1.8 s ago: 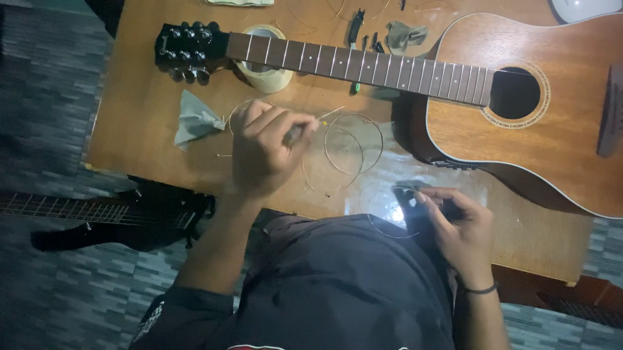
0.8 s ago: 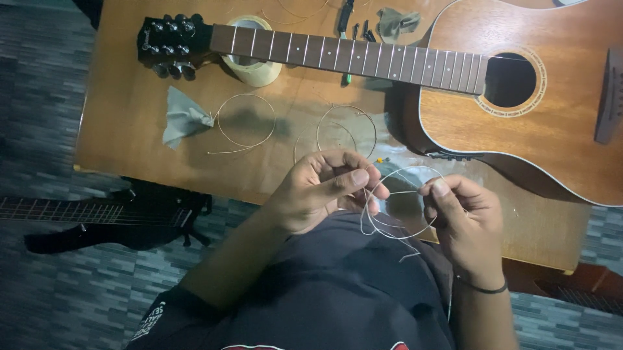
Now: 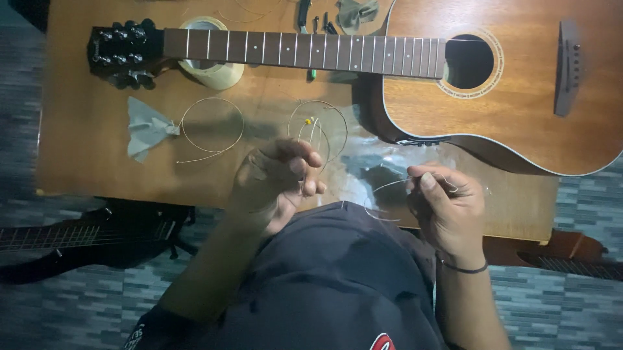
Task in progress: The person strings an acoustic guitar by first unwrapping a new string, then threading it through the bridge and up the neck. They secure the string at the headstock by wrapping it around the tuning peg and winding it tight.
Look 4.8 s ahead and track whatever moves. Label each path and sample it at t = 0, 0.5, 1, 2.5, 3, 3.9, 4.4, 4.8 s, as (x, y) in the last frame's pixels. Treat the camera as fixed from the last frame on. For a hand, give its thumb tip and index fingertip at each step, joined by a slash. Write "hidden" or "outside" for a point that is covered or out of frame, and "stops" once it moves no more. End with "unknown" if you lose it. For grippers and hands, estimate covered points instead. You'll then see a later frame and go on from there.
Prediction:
thin silver guitar string: (399, 197) (391, 193) (394, 196) (409, 208) (392, 201) (372, 198) (360, 198) (366, 204)
coiled guitar string with yellow ball end: (317, 156) (323, 163) (342, 168) (385, 172) stops
left hand: (302, 161)/(307, 147) (325, 179)/(327, 158) (327, 184)/(330, 173) (373, 163)/(372, 147) (382, 176)/(395, 169) (379, 185)/(375, 179) (348, 154)/(355, 168) (360, 208)/(353, 211)
right hand: (423, 176)/(412, 173) (428, 176)/(433, 179) (430, 168)/(425, 174) (445, 187)/(439, 185) (406, 191)/(404, 178) (392, 192)/(384, 186) (417, 173)/(408, 174) (391, 192)/(388, 193)

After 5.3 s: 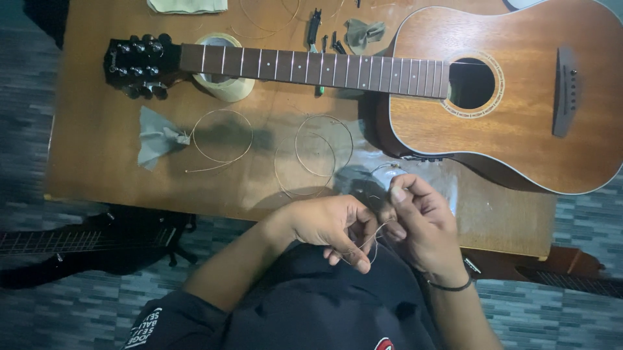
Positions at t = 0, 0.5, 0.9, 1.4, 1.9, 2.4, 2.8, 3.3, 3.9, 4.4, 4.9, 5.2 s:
thin silver guitar string: (375, 233) (381, 218) (379, 206) (374, 202) (362, 204) (367, 207) (369, 208) (364, 211) (366, 207) (372, 204) (376, 194) (376, 196)
left hand: (367, 269)/(367, 253) (361, 214)/(377, 223) (373, 201)/(379, 179) (370, 182)/(366, 184) (365, 190)/(361, 191) (367, 199)/(366, 197) (369, 201)/(365, 204) (369, 201)/(368, 205) (371, 205)/(369, 206) (365, 182)/(369, 186) (374, 184)/(376, 183) (383, 182)/(382, 184)
right hand: (396, 190)/(391, 192) (420, 182)/(412, 185) (427, 180)/(421, 177) (413, 191)/(410, 190) (371, 218)/(372, 213) (387, 201)/(385, 194) (378, 205)/(376, 200) (385, 202)/(380, 200) (383, 197)/(376, 200) (374, 219)/(378, 208) (388, 191)/(385, 179) (379, 194)/(377, 178)

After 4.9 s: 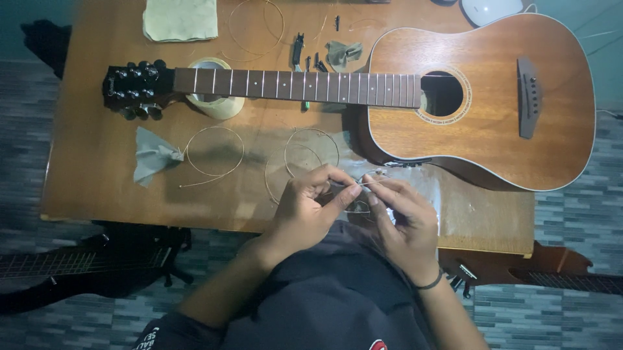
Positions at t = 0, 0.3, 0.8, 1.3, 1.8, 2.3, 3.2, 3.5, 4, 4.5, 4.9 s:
thin silver guitar string: (358, 197) (359, 200) (356, 205) (355, 211) (360, 206) (361, 204) (362, 204) (359, 206) (366, 209) stops
left hand: (356, 188)/(358, 188) (363, 185)/(363, 188) (355, 187)/(358, 189) (346, 183)/(350, 187) (359, 197)/(326, 194) (351, 184)/(321, 199) (351, 182)/(325, 198) (343, 178)/(314, 189) (360, 207)/(324, 209) (346, 178)/(318, 196) (354, 196)/(319, 200)
right hand: (370, 194)/(366, 183) (361, 198)/(358, 183) (376, 197)/(367, 194) (380, 190)/(372, 190) (366, 203)/(376, 197) (370, 192)/(364, 190) (370, 203)/(368, 185) (379, 225)/(373, 209) (371, 195)/(396, 212) (396, 192)/(401, 167) (368, 207)/(370, 198)

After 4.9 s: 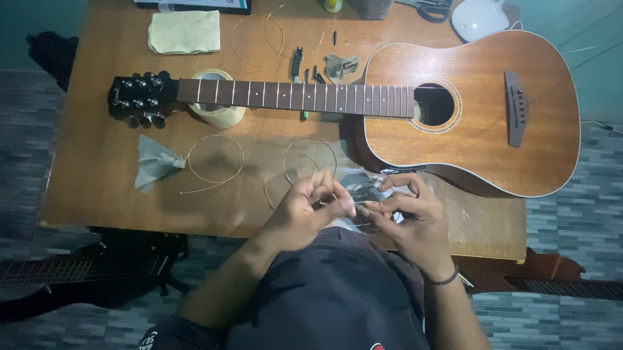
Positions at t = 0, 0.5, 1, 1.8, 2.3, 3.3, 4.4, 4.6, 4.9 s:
thin silver guitar string: (360, 214) (359, 211) (347, 213) (363, 210) (348, 206) (360, 215) (367, 206) stops
left hand: (352, 199)/(319, 204) (356, 193)/(329, 214) (331, 169)/(310, 187) (358, 192)/(327, 215) (324, 167)/(307, 191) (355, 198)/(321, 217) (360, 202)/(326, 217) (349, 187)/(318, 212) (349, 183)/(321, 211)
right hand: (365, 211)/(368, 202) (374, 199)/(371, 191) (407, 223)/(381, 209) (373, 196)/(384, 192) (409, 217)/(369, 206) (391, 206)/(374, 205) (378, 190)/(378, 178) (388, 199)/(394, 186) (386, 194)/(376, 190)

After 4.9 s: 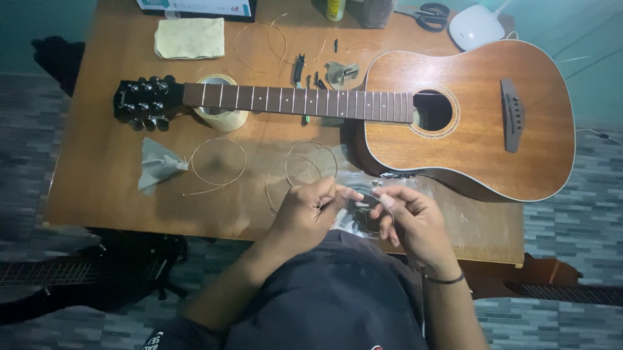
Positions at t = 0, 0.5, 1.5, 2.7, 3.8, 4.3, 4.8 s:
thin silver guitar string: (365, 209) (372, 210) (370, 214) (371, 202) (361, 210) (310, 175) (260, 176)
left hand: (351, 187)/(323, 214) (339, 181)/(312, 200) (335, 176)/(311, 194) (333, 187)/(311, 181) (336, 284)/(387, 246) (213, 118)/(229, 148) (170, 130)/(203, 150)
right hand: (386, 198)/(377, 195) (424, 213)/(419, 203) (399, 229)/(400, 220) (419, 191)/(407, 190) (415, 186)/(406, 188) (397, 192)/(400, 155) (315, 256)/(306, 246)

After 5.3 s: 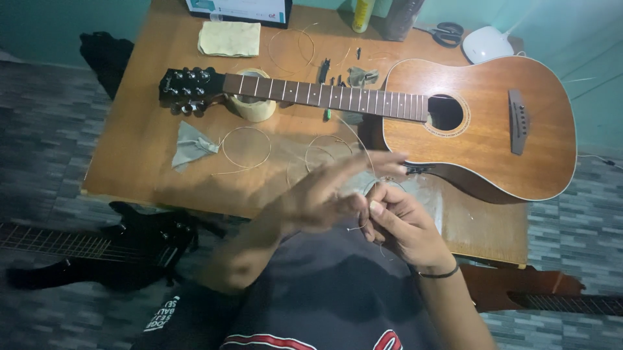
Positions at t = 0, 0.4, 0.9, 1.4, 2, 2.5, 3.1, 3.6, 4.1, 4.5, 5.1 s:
thin silver guitar string: (350, 160) (315, 153) (355, 157) (377, 178) (393, 133) (405, 118) (385, 61) (389, 73) (361, 52) (344, 60) (354, 76)
left hand: (363, 209)/(403, 157) (351, 154)/(371, 164) (377, 164)/(384, 142) (400, 168)/(386, 160) (366, 107)/(343, 105) (348, 127)/(362, 126) (238, 59)/(241, 62) (247, 60)/(241, 74) (251, 78)/(233, 60) (260, 91)/(257, 73) (239, 81)/(225, 59)
right hand: (371, 203)/(364, 217) (381, 207)/(378, 205) (424, 226)/(422, 223) (422, 202)/(419, 195) (523, 162)/(525, 160) (552, 104)/(557, 107) (535, 100)/(539, 104) (525, 115)/(522, 114) (510, 114)/(520, 118) (514, 118)/(520, 118) (506, 107)/(505, 110)

